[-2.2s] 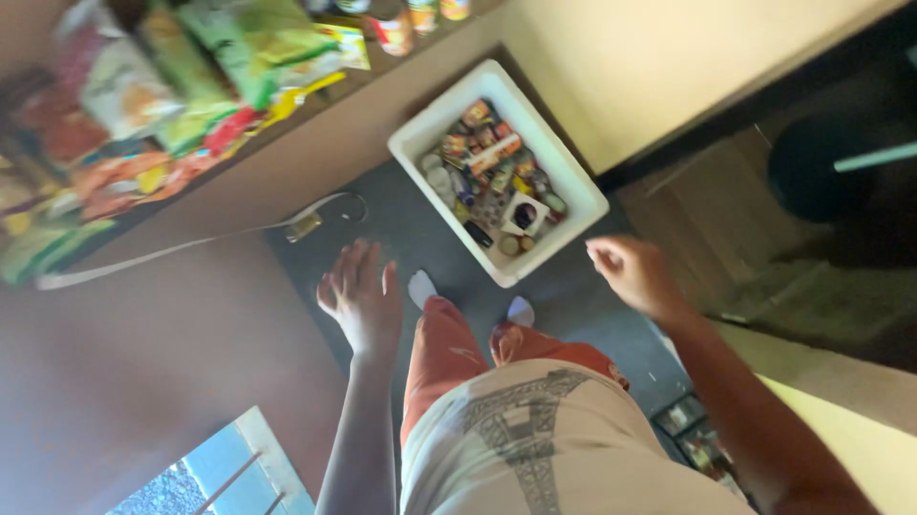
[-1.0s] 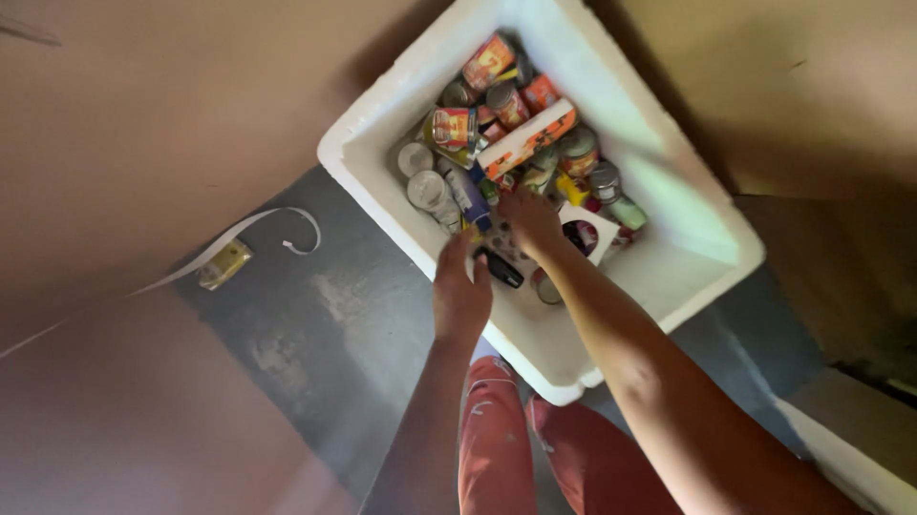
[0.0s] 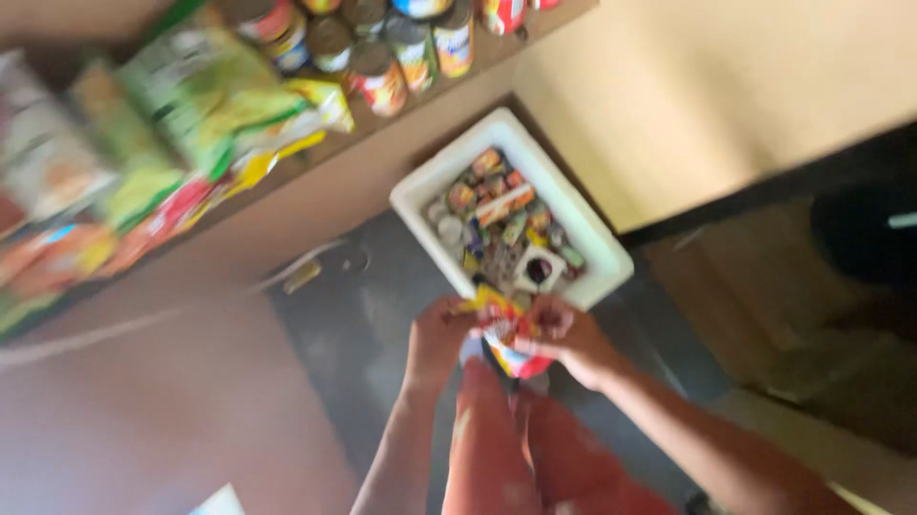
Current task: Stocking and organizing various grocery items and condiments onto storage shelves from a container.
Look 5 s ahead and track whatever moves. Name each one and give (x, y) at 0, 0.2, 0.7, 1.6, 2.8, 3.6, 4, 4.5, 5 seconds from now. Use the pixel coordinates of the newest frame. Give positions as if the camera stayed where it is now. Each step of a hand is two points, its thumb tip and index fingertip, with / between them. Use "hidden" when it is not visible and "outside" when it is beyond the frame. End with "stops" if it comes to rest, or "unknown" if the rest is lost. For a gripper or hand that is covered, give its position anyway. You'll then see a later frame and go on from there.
red and yellow banana ketchup pouch: (509, 333) (523, 370) outside (127, 477) (137, 448) (218, 350) (194, 336) (177, 342) (184, 344)
long white strip of price labels: (193, 313) (193, 313) (193, 313) (193, 313) (193, 313) (157, 316) (176, 301) (156, 312) (145, 313)
left hand: (480, 315)/(476, 303) (490, 341)/(483, 340) outside outside/(102, 483) (88, 452)/(114, 423) (149, 327)/(184, 314) (142, 313)/(146, 307) (129, 319)/(138, 314) (138, 321)/(141, 315)
right hand: (522, 352)/(527, 333) (544, 398)/(527, 343) outside/(503, 478) (189, 449)/(223, 440) (123, 400)/(126, 392) (100, 328)/(99, 328) (82, 327)/(76, 324) (93, 330)/(97, 328) (88, 322)/(90, 318)

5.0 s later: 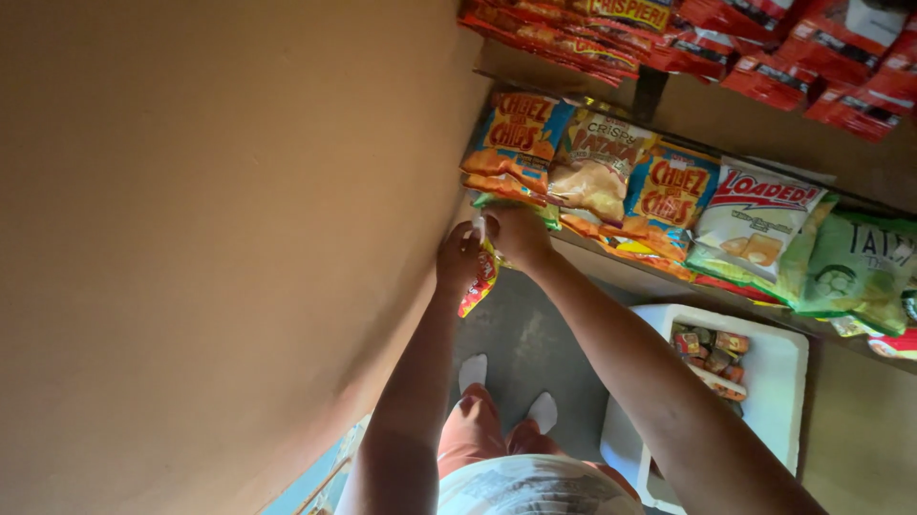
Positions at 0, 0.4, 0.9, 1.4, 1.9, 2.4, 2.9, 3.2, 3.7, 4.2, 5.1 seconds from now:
red and yellow banana ketchup pouch: (480, 278) (480, 287) (664, 368) outside outside outside outside outside outside outside hidden
long white strip of price labels: (481, 229) (486, 228) (478, 250) stops
small white price sticker: hidden (507, 238) (759, 394) outside outside outside outside outside hidden hidden hidden
left hand: (478, 233)/(476, 225) (471, 246)/(469, 239) (663, 325)/(650, 327) outside outside outside outside outside outside outside unknown
right hand: (487, 221)/(485, 216) (514, 243)/(508, 241) (761, 389)/(778, 380) outside outside outside outside outside outside outside unknown

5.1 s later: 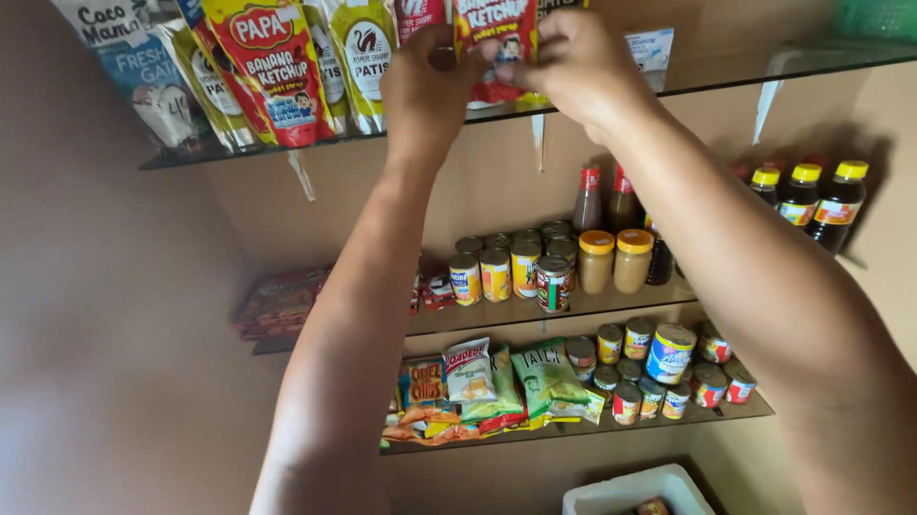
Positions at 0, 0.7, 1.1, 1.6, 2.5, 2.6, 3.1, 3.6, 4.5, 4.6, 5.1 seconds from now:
red and yellow banana ketchup pouch: (496, 36) (474, 24) (475, 27) (469, 34) hidden hidden hidden hidden hidden hidden hidden
left hand: (494, 48)/(465, 41) (463, 79)/(441, 57) (459, 79)/(447, 63) (459, 89)/(444, 69) (507, 335)/(500, 327) (522, 383)/(516, 377) (531, 514)/(527, 514) outside outside outside outside
right hand: (502, 73)/(516, 50) (479, 85)/(512, 64) (474, 85)/(511, 67) (478, 89)/(512, 74) (572, 293)/(577, 281) (599, 334)/(601, 326) outside outside outside outside outside

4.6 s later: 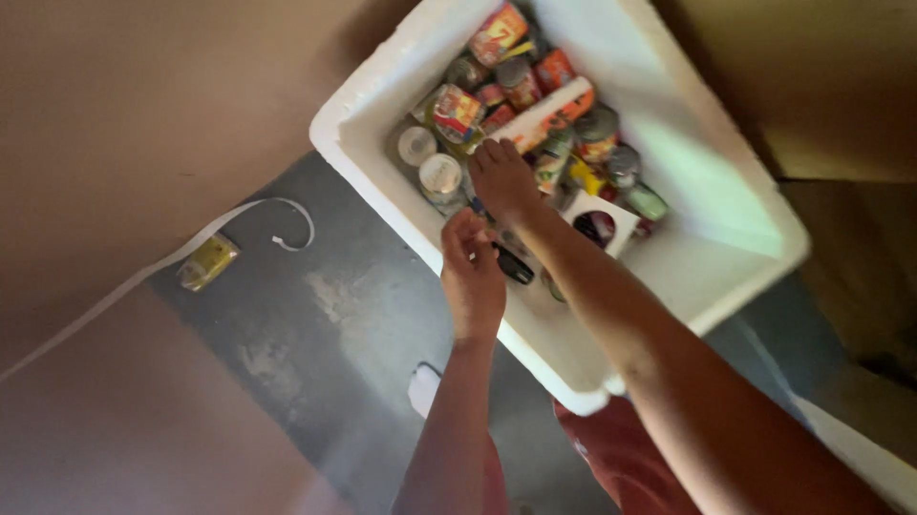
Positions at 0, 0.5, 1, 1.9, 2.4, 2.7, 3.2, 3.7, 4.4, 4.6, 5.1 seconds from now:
yellow and white patis pouch: hidden (447, 148) (502, 297) hidden hidden hidden hidden outside outside outside outside
long white strip of price labels: (165, 262) (165, 262) (165, 262) (165, 262) (165, 262) (165, 262) (165, 262) (165, 262) outside outside outside
left hand: (484, 235)/(471, 211) (471, 244)/(463, 225) (484, 322)/(467, 289) unknown
right hand: (476, 177)/(471, 161) (477, 161)/(478, 156) (578, 401)/(588, 358) unknown

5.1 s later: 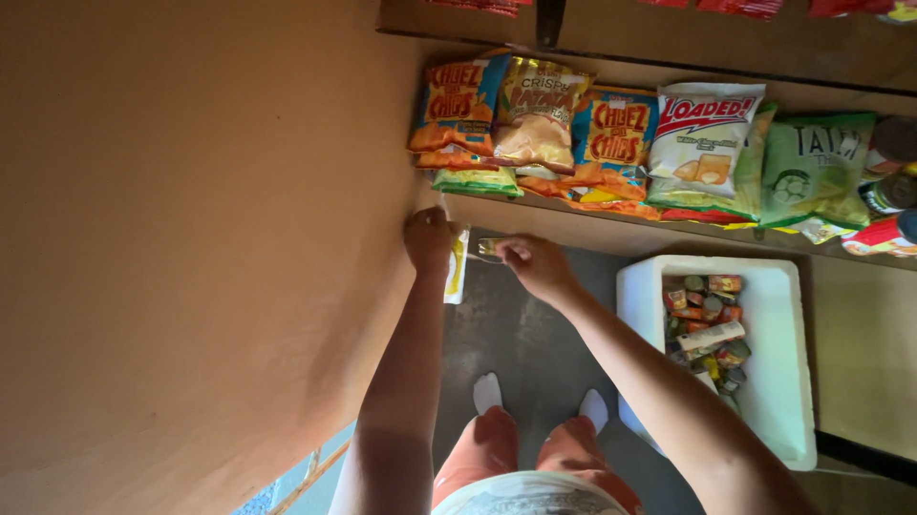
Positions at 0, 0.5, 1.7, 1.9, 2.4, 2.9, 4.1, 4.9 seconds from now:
yellow and white patis pouch: (456, 267) (451, 272) (463, 278) (463, 283) (457, 294) (452, 298) (474, 314) outside
long white strip of price labels: (476, 256) (463, 237) (470, 246) (468, 247) (467, 249) (466, 253) (456, 229) (456, 229)
small white price sticker: hidden hidden hidden hidden hidden hidden (524, 260) (824, 511)
left hand: (445, 210)/(442, 213) (440, 209)/(415, 194) (448, 224)/(453, 228) (452, 228)/(459, 231) (448, 229)/(453, 242) (445, 231)/(455, 241) (451, 257)/(456, 268) outside/(833, 492)
right hand: (502, 252)/(497, 247) (456, 258)/(458, 217) (459, 210)/(455, 209) (459, 204)/(460, 210) (460, 205)/(460, 205) (458, 208)/(459, 209) (542, 276)/(536, 265) outside

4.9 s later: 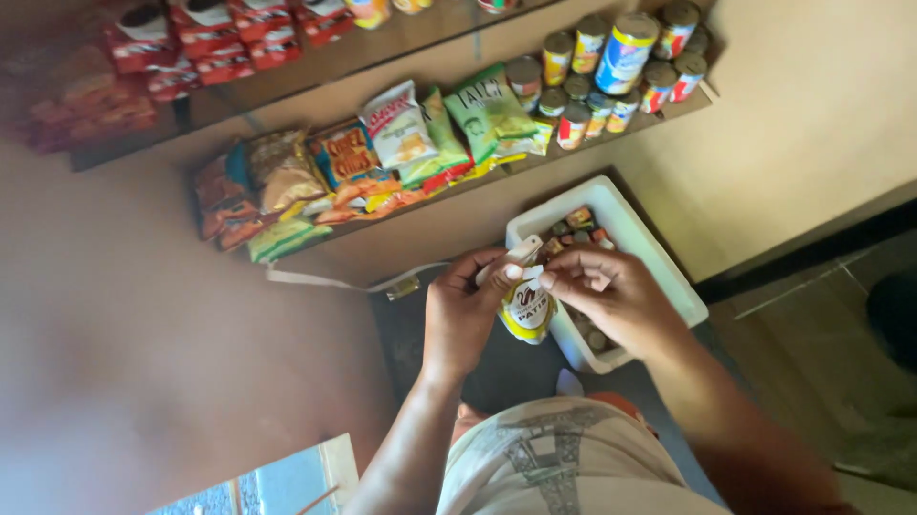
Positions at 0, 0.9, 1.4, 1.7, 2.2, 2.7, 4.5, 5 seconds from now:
yellow and white patis pouch: (526, 296) (672, 285) (694, 281) (697, 281) (699, 268) (687, 263) hidden hidden
small white price sticker: (532, 272) (673, 275) (694, 273) (696, 275) hidden hidden hidden hidden
left hand: (515, 270)/(514, 255) (679, 250)/(665, 240) (721, 272)/(684, 238) (721, 268)/(686, 238) (715, 257)/(682, 224) (705, 242)/(676, 210) outside (504, 3)/outside
right hand: (549, 282)/(545, 278) (691, 280)/(684, 273) (708, 277)/(698, 268) (712, 277)/(705, 268) (729, 302)/(717, 297) (710, 298)/(695, 291) unknown

